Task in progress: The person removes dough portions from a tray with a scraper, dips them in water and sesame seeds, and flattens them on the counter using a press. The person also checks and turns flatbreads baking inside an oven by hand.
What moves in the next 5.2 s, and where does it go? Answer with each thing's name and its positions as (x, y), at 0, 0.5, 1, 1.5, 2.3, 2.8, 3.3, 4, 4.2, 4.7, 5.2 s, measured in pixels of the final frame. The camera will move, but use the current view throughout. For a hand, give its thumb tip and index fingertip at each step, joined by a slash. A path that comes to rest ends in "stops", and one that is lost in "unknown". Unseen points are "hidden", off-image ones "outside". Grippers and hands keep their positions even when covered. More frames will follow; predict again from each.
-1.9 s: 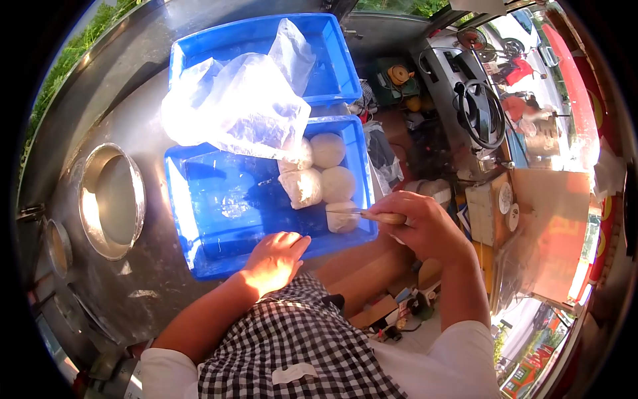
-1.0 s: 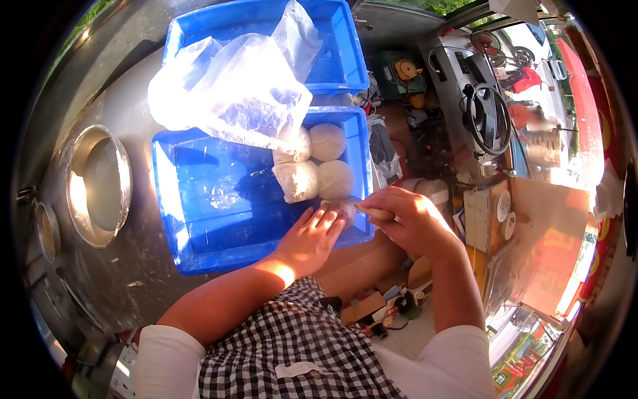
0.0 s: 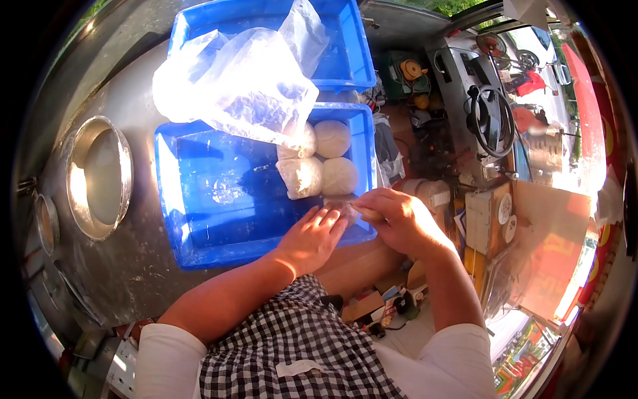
metal scraper with wooden handle: (354, 205) (357, 203) (391, 217) (384, 218) (362, 229) (366, 224) (245, 216) (157, 267) (143, 275) (117, 259) (101, 274)
white dough portion: (340, 210) (340, 210) (344, 209) (342, 211) (317, 217) (229, 215) (97, 194) (114, 199) (103, 202) (93, 264) (89, 284)
left hand: (330, 237)/(343, 215) (330, 237)/(341, 217) (328, 240)/(345, 217) (330, 245)/(339, 206) (327, 219)/(318, 204) (222, 212)/(224, 193) (100, 192)/(88, 179) (112, 203)/(104, 188) (98, 211)/(96, 192) (89, 262)/(86, 259) (90, 270)/(77, 265)
right hand: (365, 213)/(361, 204) (368, 211)/(363, 197) (391, 218)/(396, 213) (394, 215)/(393, 211) (373, 225)/(373, 223) (400, 223)/(395, 214) (296, 208)/(297, 200) (191, 268)/(201, 253) (170, 279)/(180, 264) (131, 255)/(143, 238) (108, 266)/(115, 253)

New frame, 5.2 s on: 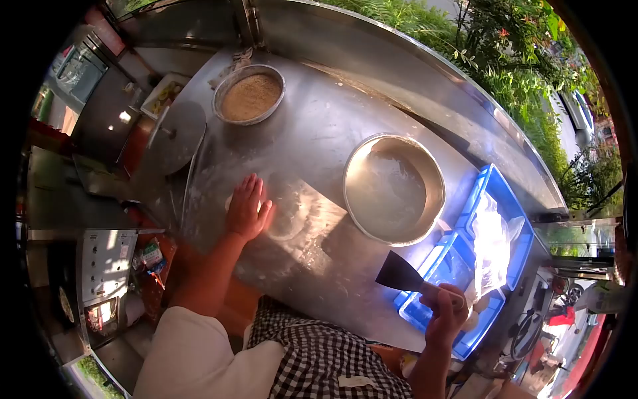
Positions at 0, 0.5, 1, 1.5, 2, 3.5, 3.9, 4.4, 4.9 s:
metal scraper with wooden handle: (420, 284) (331, 251) (312, 237) (306, 225) stops
left hand: (267, 203)/(256, 178) (260, 214)/(262, 187) (269, 233)/(277, 207) (224, 197)/(217, 175) (223, 197)/(217, 176) (225, 196)/(217, 173) (225, 196)/(217, 174) (224, 194)/(220, 175) (267, 210)/(263, 180)
right hand: (444, 292)/(441, 286) (349, 266)/(356, 257) (306, 265)/(309, 247) (239, 213)/(245, 185) (230, 216)/(233, 187) (239, 139)/(232, 147) (261, 177)/(256, 185) (251, 195)/(241, 203) (296, 203)/(282, 206)

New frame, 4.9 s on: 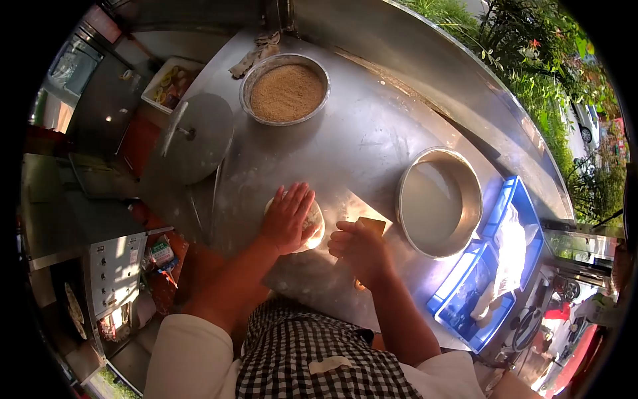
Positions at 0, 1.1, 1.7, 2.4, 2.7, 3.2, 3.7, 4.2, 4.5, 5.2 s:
white dough portion: (297, 223) (298, 231) (289, 234) (292, 233) (291, 235) (298, 236) (301, 235) (299, 233) (294, 233) (293, 235)
left hand: (314, 225)/(310, 193) (317, 262)/(327, 236) (254, 234)/(246, 207) (249, 263)/(242, 238) (281, 272)/(282, 247) (316, 289)/(323, 257) (324, 250)/(330, 215) (308, 252)/(315, 224) (305, 271)/(315, 245) (287, 283)/(290, 253)
right hand: (357, 225)/(338, 225) (341, 237)/(329, 236) (282, 235)/(295, 205) (267, 258)/(277, 224) (291, 256)/(307, 228) (341, 256)/(353, 234) (355, 246)/(359, 230) (344, 242)/(347, 232) (325, 235)/(323, 226) (306, 239)/(307, 231)

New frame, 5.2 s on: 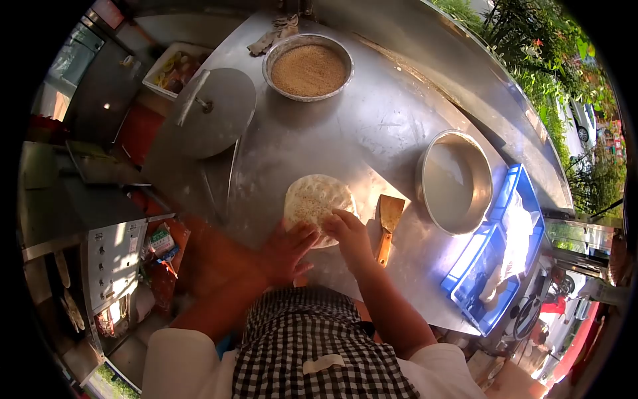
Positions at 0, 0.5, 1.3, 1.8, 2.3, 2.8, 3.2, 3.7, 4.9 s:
metal scraper with wooden handle: (388, 229) (388, 229) (388, 229) (388, 229) (388, 229) (388, 229) (388, 229) (388, 229) (409, 226)
round metal press with handle: (212, 112) (212, 112) (212, 112) (212, 112) (212, 112) (212, 112) (212, 112) (212, 112) (310, 184)
left hand: (309, 261)/(313, 229) (287, 214)/(282, 182) (268, 210)/(263, 185) (268, 208)/(264, 184) (268, 210)/(264, 185) (268, 209)/(265, 184) (267, 209)/(264, 185) (260, 206)/(255, 184) (288, 189)/(276, 178)
right hand: (332, 214)/(330, 208) (300, 220)/(313, 189) (274, 235)/(279, 208) (303, 211)/(294, 214) (373, 161)/(364, 161) (440, 187)/(443, 187) (357, 194)/(356, 190) (370, 219)/(375, 202) (401, 230)/(409, 215)

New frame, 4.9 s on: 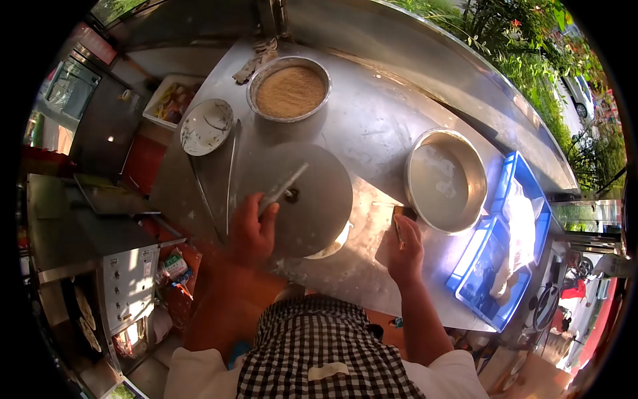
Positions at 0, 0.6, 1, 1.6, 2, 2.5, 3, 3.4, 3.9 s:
round metal press with handle: (294, 199) (314, 222) (310, 223) (310, 219) stops
left hand: (274, 206)/(263, 197) (287, 205)/(285, 192) (311, 213)/(301, 186) stops
right hand: (390, 234)/(397, 218) (346, 223)/(349, 203) (318, 212)/(323, 188) (317, 211)/(324, 185) (318, 210)/(324, 183) (320, 214)/(327, 188) (322, 215)/(328, 189) (318, 208)/(326, 182) (323, 209)/(328, 183)

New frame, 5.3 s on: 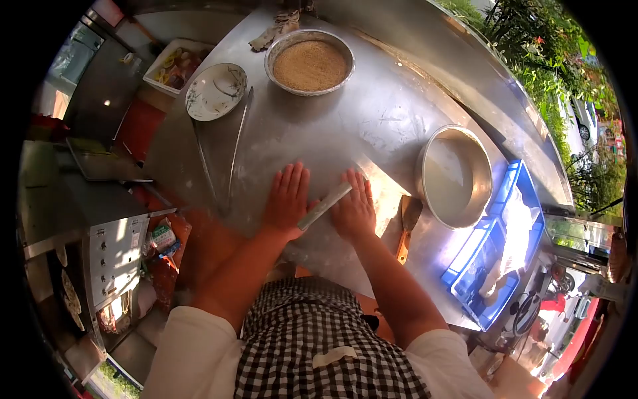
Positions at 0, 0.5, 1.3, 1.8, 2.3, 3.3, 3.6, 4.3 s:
round metal press with handle: (322, 203) (323, 200) (313, 196) (240, 103) (211, 104) stops
left hand: (317, 200)/(304, 169) (298, 185)/(291, 166) (323, 207)/(323, 196) (223, 92)/(221, 78) (200, 91)/(194, 82) (277, 203)/(266, 180) (305, 213)/(294, 190) (301, 204)/(297, 182)
right hand: (333, 201)/(346, 174) (335, 201)/(349, 175) (364, 208)/(379, 183) (382, 180)/(390, 166) (354, 206)/(368, 206) (347, 211)/(358, 211) (343, 216)/(354, 216) (353, 213)/(359, 215)

